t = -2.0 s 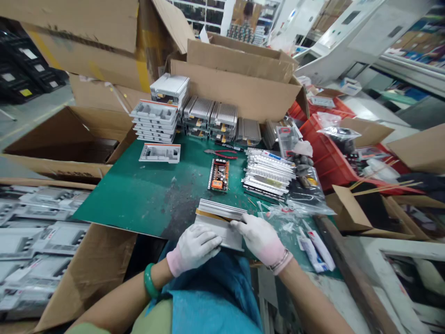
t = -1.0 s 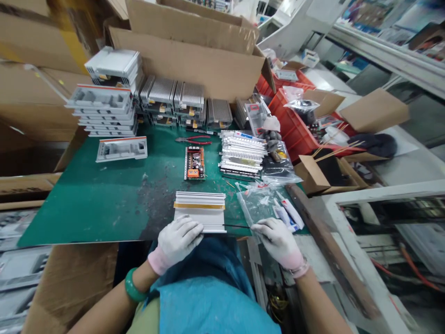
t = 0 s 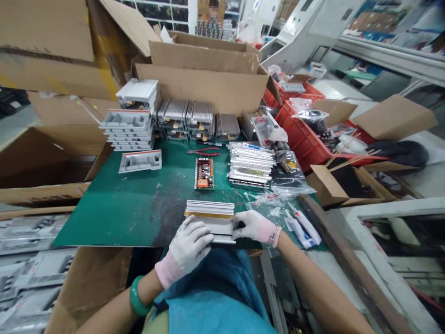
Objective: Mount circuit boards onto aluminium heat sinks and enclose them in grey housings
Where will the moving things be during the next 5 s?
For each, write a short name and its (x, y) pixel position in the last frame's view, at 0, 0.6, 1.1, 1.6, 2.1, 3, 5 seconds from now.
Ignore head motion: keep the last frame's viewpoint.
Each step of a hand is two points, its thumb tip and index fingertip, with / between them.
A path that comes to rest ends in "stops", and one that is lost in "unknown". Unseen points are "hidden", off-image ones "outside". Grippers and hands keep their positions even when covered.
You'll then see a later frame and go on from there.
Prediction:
aluminium heat sink with amber tape: (211, 221) (207, 224) (211, 224) (211, 224) (211, 224) (211, 219) (205, 230)
circuit board with orange terminals: (204, 173) (205, 172) (198, 179) (198, 219) (210, 228) (209, 226) (208, 235)
narrow silver metal strip: hidden hidden hidden (248, 156) (254, 172) (246, 220) (239, 224)
left hand: (211, 246)/(214, 241) (198, 195)/(207, 179) (191, 190)/(195, 189) (159, 222)/(178, 226) (180, 222)/(193, 224) (191, 240)/(193, 215) (194, 249)/(190, 222)
right hand: (232, 237)/(233, 233) (235, 236)/(232, 233) (248, 179)/(249, 179) (254, 161)/(254, 163) (258, 176)/(253, 175) (252, 228)/(247, 220) (248, 231)/(243, 227)

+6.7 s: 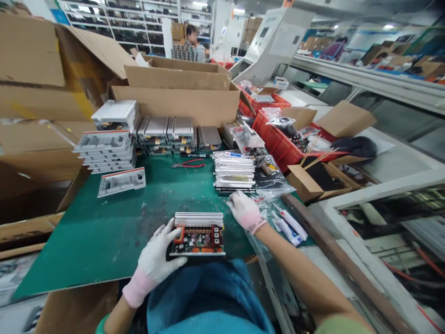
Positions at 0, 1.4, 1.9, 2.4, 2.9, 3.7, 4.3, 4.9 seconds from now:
aluminium heat sink with amber tape: (199, 231) (199, 230) (198, 230) (200, 235) (200, 235) (200, 235) (203, 247) (200, 245)
grey plastic housing cover: (122, 182) (122, 182) (122, 182) (122, 182) (146, 184) (195, 241) (199, 237) (196, 236)
left hand: (181, 254)/(180, 229) (183, 252)/(180, 229) (184, 254)/(180, 231) (172, 243)/(169, 218) (138, 193)/(140, 194) (192, 272)/(175, 231) (191, 260)/(182, 222) (191, 255)/(186, 223)
right hand: (229, 202)/(229, 204) (226, 222)/(220, 221) (227, 225)/(225, 227) (231, 208)/(229, 206) (230, 218)/(229, 205) (223, 235)/(220, 222) (214, 224)/(216, 224) (207, 253)/(206, 224)

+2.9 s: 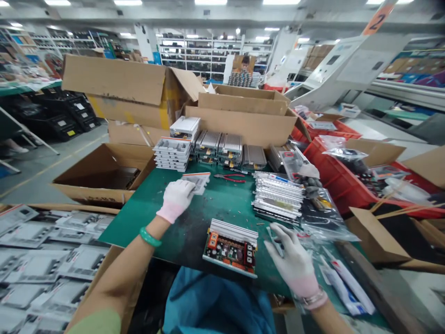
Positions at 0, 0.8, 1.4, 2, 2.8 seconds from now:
aluminium heat sink with amber tape: (232, 245) (232, 245) (234, 257) (232, 254) (230, 253)
grey plastic housing cover: (195, 183) (232, 247) (234, 245) (232, 243) (232, 238)
left hand: (191, 188)/(191, 189) (228, 272)/(216, 231) (223, 263)/(220, 225) (223, 259)/(224, 227) (214, 259)/(221, 229)
right hand: (269, 238)/(270, 224) (262, 252)/(260, 238) (252, 238)/(252, 239) (240, 264)/(244, 235) (244, 269)/(245, 239)

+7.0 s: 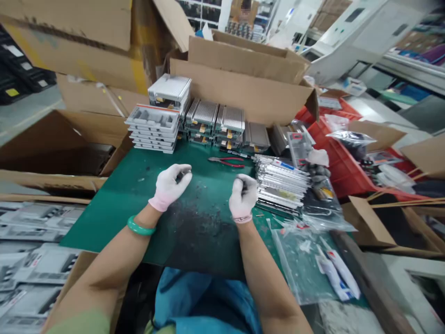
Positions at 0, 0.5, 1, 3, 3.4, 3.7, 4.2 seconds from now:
left hand: (189, 173)/(190, 168) (188, 172)/(188, 167) (181, 167)/(181, 162) (185, 187)/(189, 185) (186, 186)/(190, 184) (192, 190)/(196, 187) (195, 193)/(198, 189)
right hand: (237, 180)/(236, 176) (227, 179)/(228, 176) (217, 183)/(218, 177) (194, 200)/(205, 207) (201, 200)/(198, 199) (203, 194)/(203, 192) (203, 192)/(203, 192)

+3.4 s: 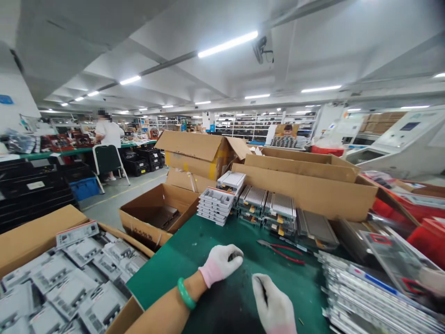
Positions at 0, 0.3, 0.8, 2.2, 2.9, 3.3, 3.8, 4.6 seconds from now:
left hand: (239, 259)/(242, 259) (244, 266)/(248, 264) (247, 270)/(251, 269) (254, 268)/(238, 268) (255, 266)/(238, 267) (256, 268)/(239, 267) (256, 268)/(242, 269) (255, 261)/(251, 244)
right hand: (254, 281)/(250, 281) (257, 274)/(255, 275) (256, 272)/(255, 274) (259, 265)/(261, 268) (257, 272)/(252, 269) (258, 273)/(253, 272) (269, 269)/(263, 280) (426, 319)/(415, 311)

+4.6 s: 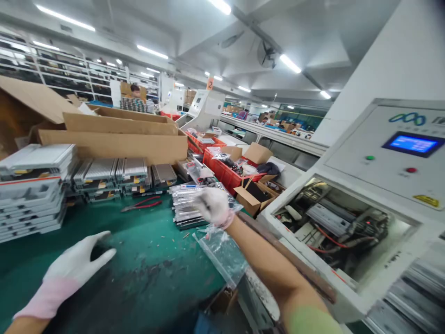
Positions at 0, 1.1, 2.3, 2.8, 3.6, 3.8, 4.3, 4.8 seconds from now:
black smartphone: (256, 191) (256, 191) (132, 223) (136, 226) stops
left hand: (112, 246)/(107, 234) (113, 242)/(104, 237) (115, 227)/(122, 234) (117, 229)/(123, 237) (114, 230)/(122, 236) (114, 229)/(122, 236) (113, 229)/(121, 237) (112, 229)/(119, 239)
right hand: (193, 199)/(193, 199) (261, 189)/(265, 192) (140, 232)/(144, 215) (149, 228)/(153, 215) (148, 234)/(144, 232) (151, 232)/(144, 232) stops

